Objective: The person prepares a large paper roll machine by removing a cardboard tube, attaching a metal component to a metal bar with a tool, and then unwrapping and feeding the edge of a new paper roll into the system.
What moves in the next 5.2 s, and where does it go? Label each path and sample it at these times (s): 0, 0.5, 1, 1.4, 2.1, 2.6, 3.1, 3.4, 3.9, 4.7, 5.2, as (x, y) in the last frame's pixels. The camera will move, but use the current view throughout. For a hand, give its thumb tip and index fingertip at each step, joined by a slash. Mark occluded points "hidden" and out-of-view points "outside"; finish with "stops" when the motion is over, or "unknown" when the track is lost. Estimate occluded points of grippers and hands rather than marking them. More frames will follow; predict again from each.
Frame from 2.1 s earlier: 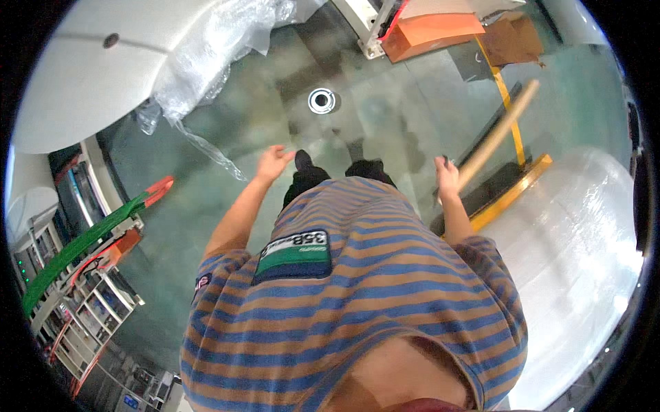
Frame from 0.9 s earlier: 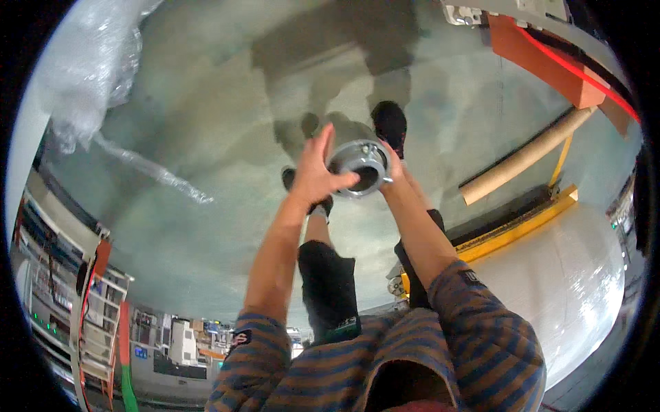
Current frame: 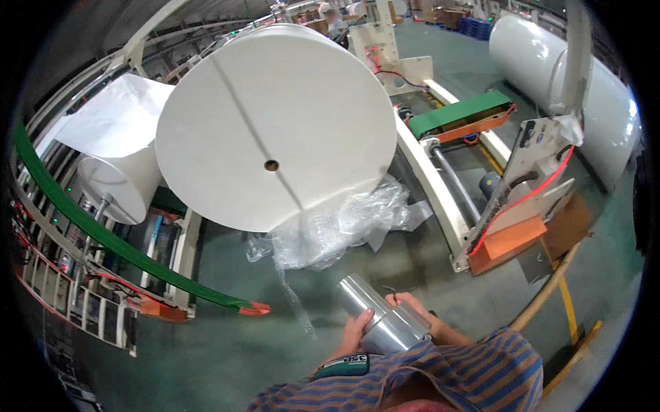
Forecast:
stepped steel core chuck: (383, 317) (378, 334) (342, 358) (304, 363) (280, 376) (281, 376) (281, 378) (285, 381) (290, 383) (297, 374) (299, 375)
black hex key: (392, 294) (381, 315) (370, 335) (350, 350) (311, 375) (318, 369) (316, 372) (315, 377) (316, 381) (330, 372) (330, 374)
left hand: (367, 313)/(371, 312) (376, 358)/(363, 326) (325, 357)/(338, 351) (278, 362)/(295, 357) (254, 367)/(276, 369) (255, 366)/(274, 365) (258, 368)/(279, 369) (262, 369)/(284, 368) (263, 373)/(288, 371) (262, 373)/(286, 371) (266, 372)/(293, 373)
right hand: (395, 294)/(396, 306) (394, 316)/(381, 327) (360, 343)/(352, 347) (312, 356)/(306, 357) (294, 377)/(289, 372) (301, 366)/(291, 366) (297, 372)/(291, 372) (296, 376)/(289, 374) (295, 392)/(297, 378) (315, 369)/(309, 369) (316, 372)/(309, 370)

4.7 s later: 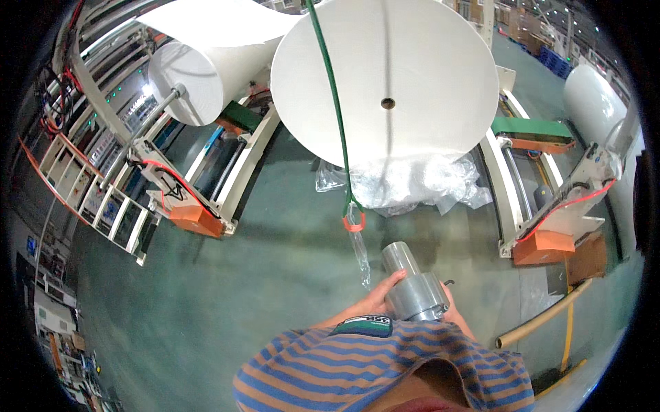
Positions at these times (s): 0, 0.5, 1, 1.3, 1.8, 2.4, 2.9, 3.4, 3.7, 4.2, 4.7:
stepped steel core chuck: (414, 285) (414, 287) (416, 293) (416, 297) (409, 296) (394, 304) (371, 295) (372, 308) (371, 319) (377, 319) (377, 316)
black hex key: (449, 283) (449, 285) (451, 290) (451, 295) (445, 291) (426, 296) (407, 298) (405, 324) (404, 340) (408, 336) (408, 336)
left hand: (404, 270)/(413, 277) (403, 271)/(414, 281) (407, 274)/(417, 283) (408, 275)/(415, 286) (403, 275)/(411, 284) (386, 283)/(393, 290) (362, 270)/(373, 282) (364, 281)/(373, 294) (366, 292)/(373, 304) (375, 295)/(380, 305) (374, 297)/(377, 303)
right hand: (433, 280)/(426, 280) (435, 282)/(426, 282) (433, 293)/(428, 286) (434, 296)/(429, 291) (427, 297)/(423, 287) (408, 334)/(410, 297) (395, 294)/(384, 292) (395, 318)/(388, 314) (391, 335)/(389, 329) (397, 329)/(392, 321) (399, 327)/(391, 321)

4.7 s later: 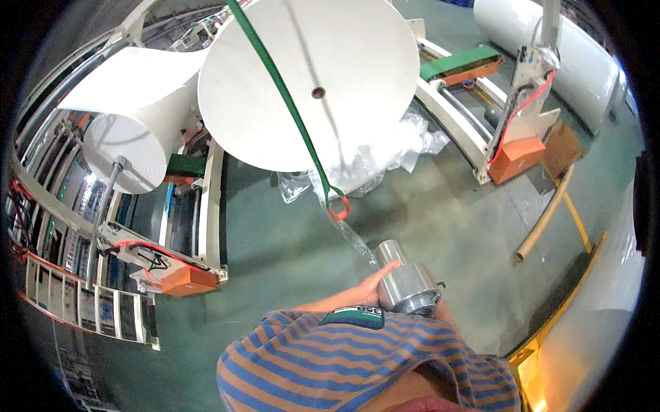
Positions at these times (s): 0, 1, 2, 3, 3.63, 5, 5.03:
stepped steel core chuck: (405, 281) (397, 287) (396, 260) (385, 230) (341, 118) hidden hidden
black hex key: (441, 285) (437, 291) (431, 258) (424, 228) (379, 127) hidden hidden
long steel shaft: hidden (351, 188) (351, 188) (351, 188) (351, 188) (351, 155) (350, 152)
left hand: (396, 263)/(400, 269) (383, 266)/(391, 274) (389, 244)/(389, 249) (384, 218)/(384, 219) (305, 140)/(300, 142) unknown
right hand: (429, 281)/(419, 280) (427, 287)/(414, 290) (416, 252)/(408, 252) (412, 226)/(406, 227) (375, 126)/(372, 128) (347, 136)/(351, 161) (350, 135)/(350, 156)

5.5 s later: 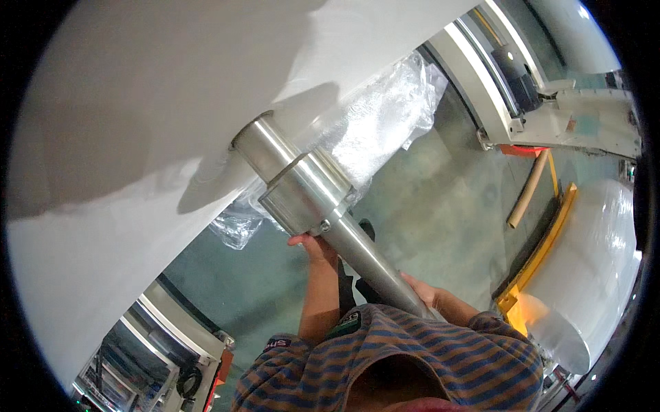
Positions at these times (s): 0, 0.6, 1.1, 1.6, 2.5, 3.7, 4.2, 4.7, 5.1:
stepped steel core chuck: hidden (283, 180) (280, 176) (281, 173) (265, 168) (247, 147) (241, 146) (259, 146) (259, 146)
black hex key: hidden (351, 181) (341, 182) (349, 177) (325, 184) (285, 146) (297, 142) (354, 142) (385, 264)
right hand: (396, 282)/(386, 286) (321, 178)/(321, 184) (315, 174)/(327, 184) (327, 160)/(340, 181) (309, 172)/(328, 183) (278, 150)/(293, 145) (279, 122)/(302, 140) (335, 149)/(335, 163) (383, 287)/(377, 267)

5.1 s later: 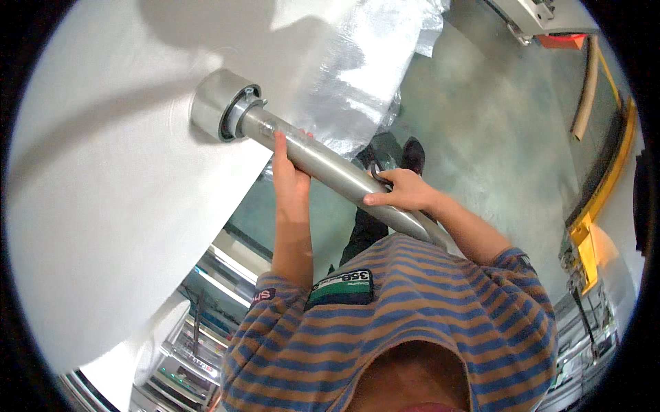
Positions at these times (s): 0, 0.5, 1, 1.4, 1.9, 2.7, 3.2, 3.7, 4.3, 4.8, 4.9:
black hex key: (379, 177) (423, 196) (417, 188) (413, 190) (400, 178) (407, 182) (249, 61) (236, 91) (224, 122) (227, 115) (227, 114)
long steel shaft: (345, 179) (376, 199) (365, 190) (359, 186) (363, 189) (353, 186) (331, 175) (326, 176) (327, 174) (322, 169) (321, 171)
left hand: (277, 135)/(289, 131) (277, 131)/(287, 126) (297, 135)/(308, 128) (308, 130)/(294, 130) (284, 141)/(293, 117) (280, 123)/(297, 111) (286, 120)/(294, 106) (287, 121)/(290, 107) (291, 116)/(293, 104) (291, 115)/(291, 107) (290, 117)/(290, 108)
right hand: (368, 202)/(381, 182) (412, 214)/(414, 201) (404, 204)/(410, 187) (402, 204)/(409, 191) (390, 220)/(399, 193) (391, 197)/(405, 180) (233, 121)/(229, 113) (228, 125)/(223, 113) (229, 124)/(225, 106) (235, 118)/(233, 103) (234, 118)/(231, 102)

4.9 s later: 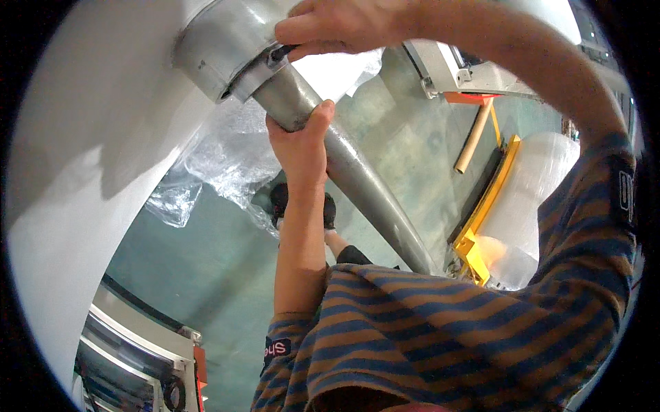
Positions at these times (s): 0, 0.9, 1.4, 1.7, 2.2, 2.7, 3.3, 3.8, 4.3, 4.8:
black hex key: (283, 50) (154, 34) (267, 55) (276, 51) (227, 81) (165, 134) (276, 45) (275, 47) (286, 38) (269, 1)
long steel shaft: (357, 180) (332, 152) (356, 189) (358, 185) (343, 163) (325, 156) (355, 184) (355, 180) (355, 179) (331, 185)
left hand: (326, 103)/(291, 98) (307, 105)/(277, 103) (312, 107)/(277, 101) (317, 108)/(281, 102) (313, 106)/(277, 101) (304, 107)/(268, 109) (315, 104)/(272, 105) (320, 108)/(281, 105) (321, 104)/(278, 99) (284, 104)/(255, 104)
right hand: (296, 61)/(306, 36) (170, 60)/(172, 90) (276, 56)/(280, 54) (281, 57)/(286, 52) (286, 25)/(268, 47) (160, 137)/(185, 131) (283, 52)/(291, 49) (290, 46)/(302, 31) (294, 50)/(308, 35) (282, 17)/(300, 27)

